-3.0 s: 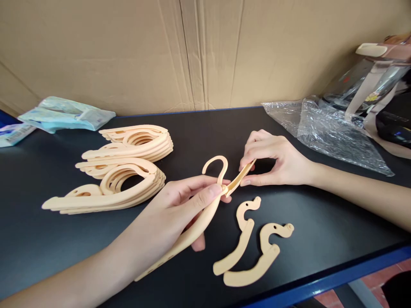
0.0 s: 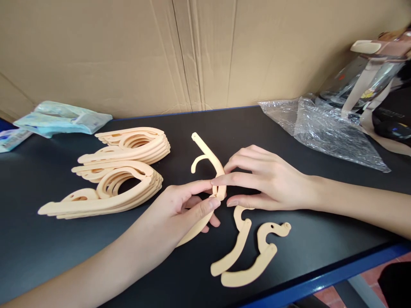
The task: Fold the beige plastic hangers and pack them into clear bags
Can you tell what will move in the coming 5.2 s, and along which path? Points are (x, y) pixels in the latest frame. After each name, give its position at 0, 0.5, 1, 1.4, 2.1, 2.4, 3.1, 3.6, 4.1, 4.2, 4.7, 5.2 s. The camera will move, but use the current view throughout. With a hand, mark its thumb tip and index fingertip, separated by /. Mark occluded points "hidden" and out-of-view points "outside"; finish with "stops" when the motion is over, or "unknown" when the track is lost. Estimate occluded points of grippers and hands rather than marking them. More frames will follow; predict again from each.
beige hanger arm with hook: (204, 219) (210, 203) (218, 198) (235, 168) (242, 170) (244, 170) (254, 175) (257, 180) (253, 184) (253, 184) stops
beige curved hanger arm: (215, 163) (217, 164) (220, 160) (232, 131) (225, 142) (226, 145) (232, 147) (232, 150) (226, 152) (226, 152) (224, 151) (223, 155)
beige notched hanger end piece: (241, 240) (241, 240) (241, 240) (241, 240) (241, 240) (241, 240) (217, 202) (213, 208) (210, 211) (210, 213) (210, 214) (219, 214)
left hand: (227, 200)/(229, 189) (227, 208)/(223, 183) (227, 207)/(223, 173) (222, 199)/(223, 177) (215, 207)/(226, 200) (219, 212)/(228, 202) (196, 229)/(225, 208) (216, 211)/(211, 219) (212, 209)/(205, 227) (223, 215)/(206, 226) (230, 214)/(207, 224) (231, 218)/(206, 228)
right hand: (227, 205)/(216, 186) (228, 206)/(217, 186) (225, 195)/(221, 179) (245, 150)/(239, 146) (251, 152)/(238, 153) (252, 146)/(241, 154) (241, 190)/(237, 189) (246, 201)/(241, 196) (246, 213)/(237, 203) (245, 213)/(236, 205) (241, 210)/(235, 204) (243, 217)/(235, 208)

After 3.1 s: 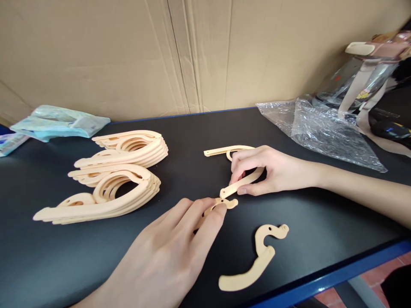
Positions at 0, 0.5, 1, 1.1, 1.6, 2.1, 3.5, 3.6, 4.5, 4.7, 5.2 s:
beige hanger arm with hook: (252, 177) (254, 182) (251, 186) (251, 187) (249, 188) (249, 189) (252, 186) (250, 189) (228, 178) stops
beige curved hanger arm: (230, 149) (229, 152) (224, 154) (223, 155) (221, 154) (221, 157) (246, 133) (245, 134) (252, 140) stops
beige notched hanger end piece: (215, 205) (210, 211) (208, 214) (208, 216) (207, 217) (217, 218) (215, 202) (215, 203) (189, 171) (210, 176) (205, 181)
left hand: (194, 233)/(223, 211) (213, 215)/(209, 222) (210, 212)/(202, 230) (221, 218)/(203, 229) (228, 218)/(205, 227) (228, 222)/(204, 232) (191, 208)/(228, 213) (193, 208)/(229, 212) (201, 199)/(199, 183) (202, 200)/(212, 186) (199, 200)/(214, 191)
right hand: (239, 192)/(235, 191) (244, 204)/(239, 198) (243, 216)/(235, 205) (242, 216)/(233, 207) (239, 213)/(233, 207) (241, 220)/(233, 211) (229, 155)/(227, 163) (229, 161)/(225, 166) (229, 180)/(217, 167) (227, 184)/(215, 160) (229, 185)/(222, 172)

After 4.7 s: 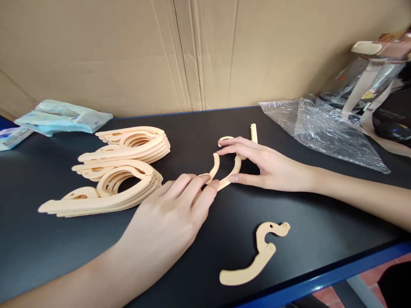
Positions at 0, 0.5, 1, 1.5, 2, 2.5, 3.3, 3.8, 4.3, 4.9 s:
beige hanger arm with hook: (231, 175) (230, 175) (224, 180) (216, 181) (193, 162) (178, 165) (174, 162) (173, 165) (178, 162) (179, 163)
beige curved hanger arm: (254, 137) (254, 138) (263, 167) (254, 168) (239, 183) (227, 185) (225, 181) (231, 190) (238, 200) (229, 197)
beige notched hanger end piece: (212, 173) (207, 178) (213, 165) (209, 157) (200, 153) (194, 154) (193, 153) (193, 155) (194, 153) (197, 155)
beige notched hanger end piece: (265, 252) (265, 252) (265, 252) (265, 252) (265, 252) (263, 252) (252, 197) (264, 193) (258, 176) (255, 167)
left hand: (204, 196)/(214, 183) (201, 196)/(215, 188) (204, 194)/(210, 183) (202, 190)/(208, 171) (219, 203)/(223, 188) (211, 205)/(226, 189) (212, 200)/(226, 182) (216, 196)/(223, 189) (222, 201)/(222, 202) (222, 202)/(225, 203)
right hand: (229, 181)/(217, 157) (231, 182)/(224, 169) (232, 179)/(224, 165) (233, 180)/(224, 170) (240, 159)/(238, 165) (271, 249)/(274, 256) (251, 215)/(251, 200) (261, 203)/(270, 203) (252, 186)/(259, 181) (252, 179)/(253, 176)

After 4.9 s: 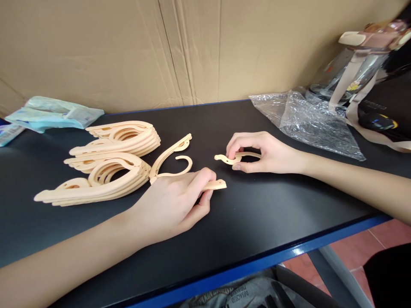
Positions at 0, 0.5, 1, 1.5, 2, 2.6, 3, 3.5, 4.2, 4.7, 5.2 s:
beige hanger arm with hook: (164, 155) (164, 160) (162, 157) (161, 154) (160, 152) (157, 150) (156, 150) (160, 151) (159, 148) (157, 147) (155, 148)
beige notched hanger end piece: (181, 147) (182, 151) (180, 148) (179, 145) (178, 143) (173, 140) (172, 139) (174, 138) (173, 137) (168, 134) (167, 136)
beige notched hanger end piece: (237, 157) (237, 156) (237, 154) (236, 162) (238, 171) (236, 173) (235, 179) (235, 183) (237, 175) stops
left hand: (205, 190)/(209, 190) (217, 189)/(211, 189) (213, 190)/(211, 191) (207, 189)/(208, 193) (206, 187)/(209, 189) (206, 184)/(208, 187) (205, 184)/(206, 190) (212, 185)/(210, 187) (212, 183)/(217, 173) (209, 183)/(218, 174) (208, 183)/(219, 174)
right hand: (234, 168)/(235, 166) (234, 166)/(234, 163) (235, 165)/(234, 162) (235, 172)/(231, 172) (236, 174)/(225, 179) (238, 176)/(217, 177) (240, 182)/(217, 172) (237, 184)/(221, 177) (240, 176)/(225, 178) stops

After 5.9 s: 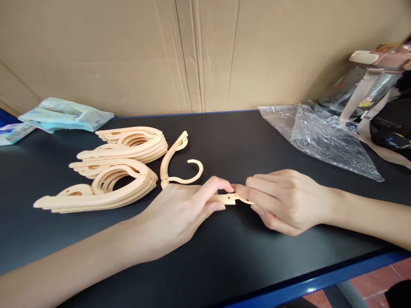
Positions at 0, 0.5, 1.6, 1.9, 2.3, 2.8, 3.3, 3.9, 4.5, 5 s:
beige hanger arm with hook: (168, 157) (168, 157) (189, 178) (186, 182) (186, 180) (188, 164) (195, 181) (208, 184) (226, 204) (226, 206)
beige curved hanger arm: (217, 198) (217, 202) (218, 194) (217, 197) (215, 196) (220, 211) (227, 205) (239, 196) (240, 181) (227, 173)
beige notched hanger end piece: (182, 145) (180, 145) (177, 147) (194, 144) (192, 143) (193, 145) (206, 165) (220, 169) (208, 190) (208, 199)
beige notched hanger end piece: (249, 202) (250, 206) (244, 153) (240, 164) (235, 166) (233, 196) (235, 190) (236, 173) (212, 175) (209, 179)
left hand: (220, 198)/(229, 192) (221, 201)/(230, 193) (203, 177)/(207, 164) (194, 174)/(204, 165) (195, 173)/(206, 165) (199, 171)/(206, 159) (191, 172)/(210, 159) (201, 179)/(214, 161) (222, 204)/(223, 169) (230, 217)/(223, 165)
right hand: (254, 203)/(240, 198) (253, 207)/(238, 196) (252, 181)/(245, 184) (251, 181)/(241, 186) (241, 199)/(240, 176) (247, 215)/(249, 211) (254, 189)/(238, 197) (248, 175)/(236, 164) (242, 219)/(221, 177) (239, 213)/(222, 169)

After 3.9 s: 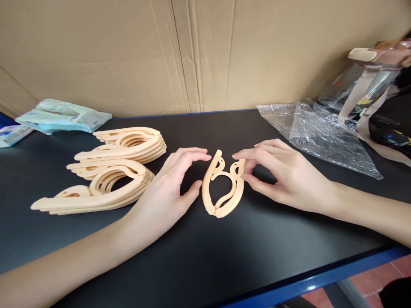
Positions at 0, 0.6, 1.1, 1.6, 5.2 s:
beige hanger arm with hook: (206, 184) (224, 203) (224, 206) (224, 203) (94, 195)
beige curved hanger arm: (237, 196) (239, 180) (225, 172) (225, 170) (105, 159)
beige notched hanger end piece: (218, 169) (206, 189) (206, 199) (205, 198) (68, 187)
beige notched hanger end piece: (234, 173) (210, 175) (207, 179) (205, 179) (79, 168)
left hand: (199, 179)/(212, 161) (221, 204)/(221, 169) (228, 216)/(221, 165) (225, 209)/(220, 167) unknown
right hand: (247, 174)/(234, 163) (241, 219)/(219, 177) (238, 213)/(220, 169) (237, 208)/(223, 164) (241, 217)/(222, 169)

